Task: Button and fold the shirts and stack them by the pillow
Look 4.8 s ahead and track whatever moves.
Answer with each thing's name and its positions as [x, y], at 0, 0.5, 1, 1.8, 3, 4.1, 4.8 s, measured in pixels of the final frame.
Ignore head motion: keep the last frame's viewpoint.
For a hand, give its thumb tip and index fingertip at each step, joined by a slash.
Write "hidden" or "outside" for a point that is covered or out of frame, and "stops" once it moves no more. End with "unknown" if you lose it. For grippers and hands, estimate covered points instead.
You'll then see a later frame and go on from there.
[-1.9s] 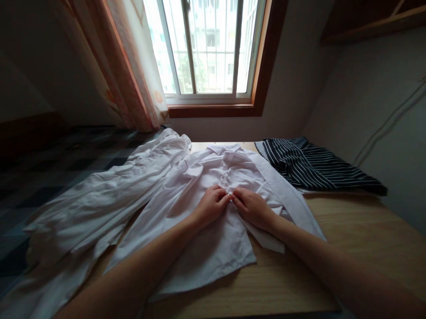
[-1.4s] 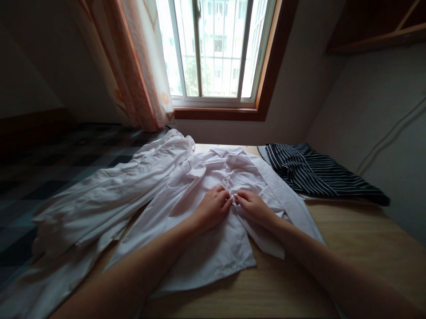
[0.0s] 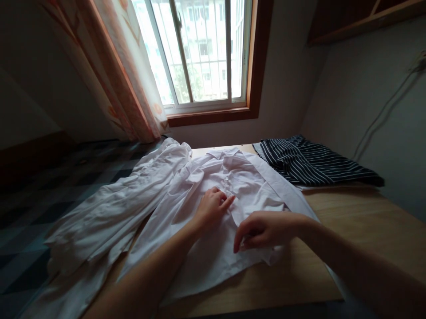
white collared button-up shirt: [230, 211] [230, 217] [232, 220] [240, 224] stops
left hand: [233, 197]/[228, 207] [236, 216]/[219, 219] [231, 204]/[221, 215] [253, 225]/[248, 202] [238, 197]/[234, 180] [232, 176]/[225, 168] [234, 180]/[231, 171]
right hand: [244, 251]/[236, 259] [262, 177]/[264, 166] [272, 179]/[271, 173] [302, 150]/[307, 151] [238, 184]/[244, 176] [231, 176]/[233, 168] [243, 170]/[243, 163]

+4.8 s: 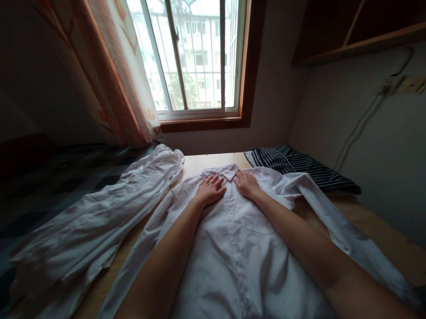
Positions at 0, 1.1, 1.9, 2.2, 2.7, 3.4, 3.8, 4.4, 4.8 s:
left hand: [226, 188]/[224, 179] [221, 188]/[221, 176] [215, 179]/[215, 177] [217, 179]/[220, 177] [218, 176]/[220, 177] [219, 178]/[223, 176] [216, 179]/[217, 176] [213, 175]/[213, 175] [213, 174]/[214, 174]
right hand: [235, 179]/[235, 172] [228, 192]/[226, 185] [226, 191]/[223, 186] [227, 181]/[222, 179] stops

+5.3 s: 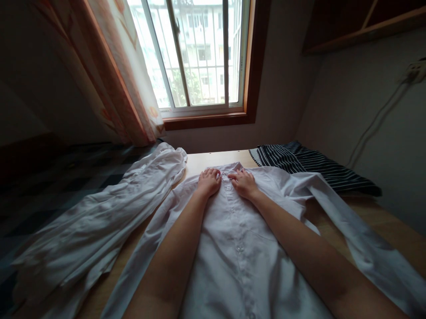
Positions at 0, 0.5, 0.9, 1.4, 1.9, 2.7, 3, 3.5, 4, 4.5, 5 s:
white collared button-up shirt: [238, 232] [238, 232] [239, 232] [239, 233] [239, 236] [239, 239] [240, 240] stops
left hand: [220, 176]/[219, 174] [227, 180]/[228, 171] [232, 182]/[230, 173] [233, 183]/[231, 173] [228, 179]/[227, 170] [229, 202]/[225, 190] [230, 204]/[226, 191] [230, 205]/[228, 194] [229, 204]/[225, 191] [172, 203]/[167, 204] [127, 259]/[125, 268]
right hand: [231, 180]/[228, 176] [231, 179]/[229, 174] [234, 174]/[234, 169] [236, 173]/[236, 167] [232, 185]/[232, 177] [233, 186]/[232, 177] [230, 188]/[226, 180] [227, 183]/[225, 177] [228, 196]/[225, 188] [228, 195]/[225, 187] unknown

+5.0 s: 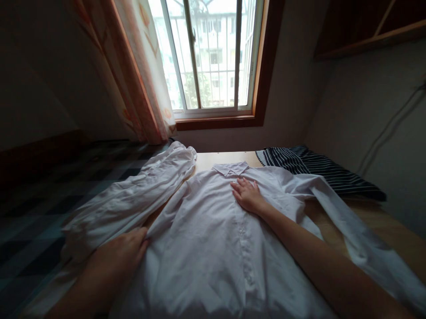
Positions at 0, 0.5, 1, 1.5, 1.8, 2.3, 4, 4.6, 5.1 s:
white collared button-up shirt: [242, 232] [243, 230] [240, 225] [243, 222] [241, 225] [239, 227] stops
left hand: [147, 234]/[145, 242] [144, 163]/[137, 168] [204, 163]/[199, 166] [229, 217]/[230, 209] [193, 205]/[200, 193] [184, 194]/[192, 188] [186, 193]/[190, 193] [193, 200]/[203, 188] [195, 202]/[204, 189]

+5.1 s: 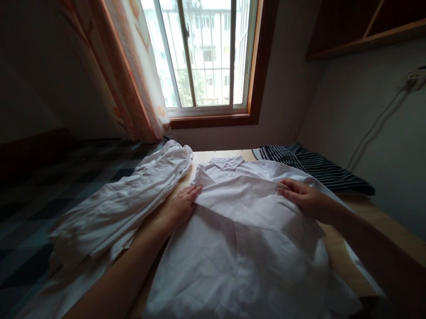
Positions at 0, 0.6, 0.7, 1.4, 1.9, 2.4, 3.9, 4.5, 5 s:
left hand: [193, 202]/[202, 188] [193, 210]/[199, 191] [186, 204]/[196, 189] [193, 162]/[193, 163] [194, 160]/[199, 159] [183, 190]/[187, 188] [210, 189]/[202, 185] [205, 186]/[196, 179] [202, 176]/[197, 170]
right hand: [277, 190]/[273, 190] [262, 201]/[264, 200] [256, 198]/[259, 198] [258, 208]/[261, 207] [256, 206]/[265, 209] stops

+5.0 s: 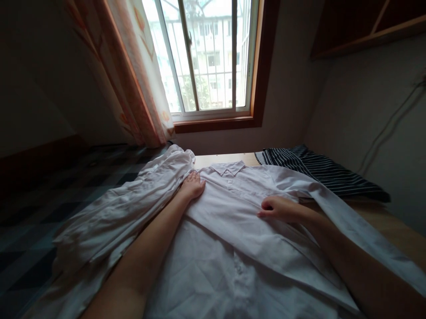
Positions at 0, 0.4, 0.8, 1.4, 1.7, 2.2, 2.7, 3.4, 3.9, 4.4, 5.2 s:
left hand: [204, 180]/[199, 174] [214, 176]/[214, 172] [215, 175]/[211, 168] [209, 171]/[203, 165] [202, 189]/[199, 182] [206, 193]/[200, 183] [205, 193]/[200, 183] [205, 182]/[196, 175] [205, 182]/[196, 175] [205, 181]/[196, 175] [221, 192]/[221, 182]
right hand: [257, 215]/[268, 217] [258, 215]/[269, 217] [257, 214]/[269, 217] [258, 214]/[269, 217] [256, 211]/[266, 216] [261, 213]/[264, 210] [201, 211]/[205, 196] [206, 219]/[209, 203] [238, 236]/[237, 216] [262, 247]/[256, 226] [232, 190]/[231, 182]

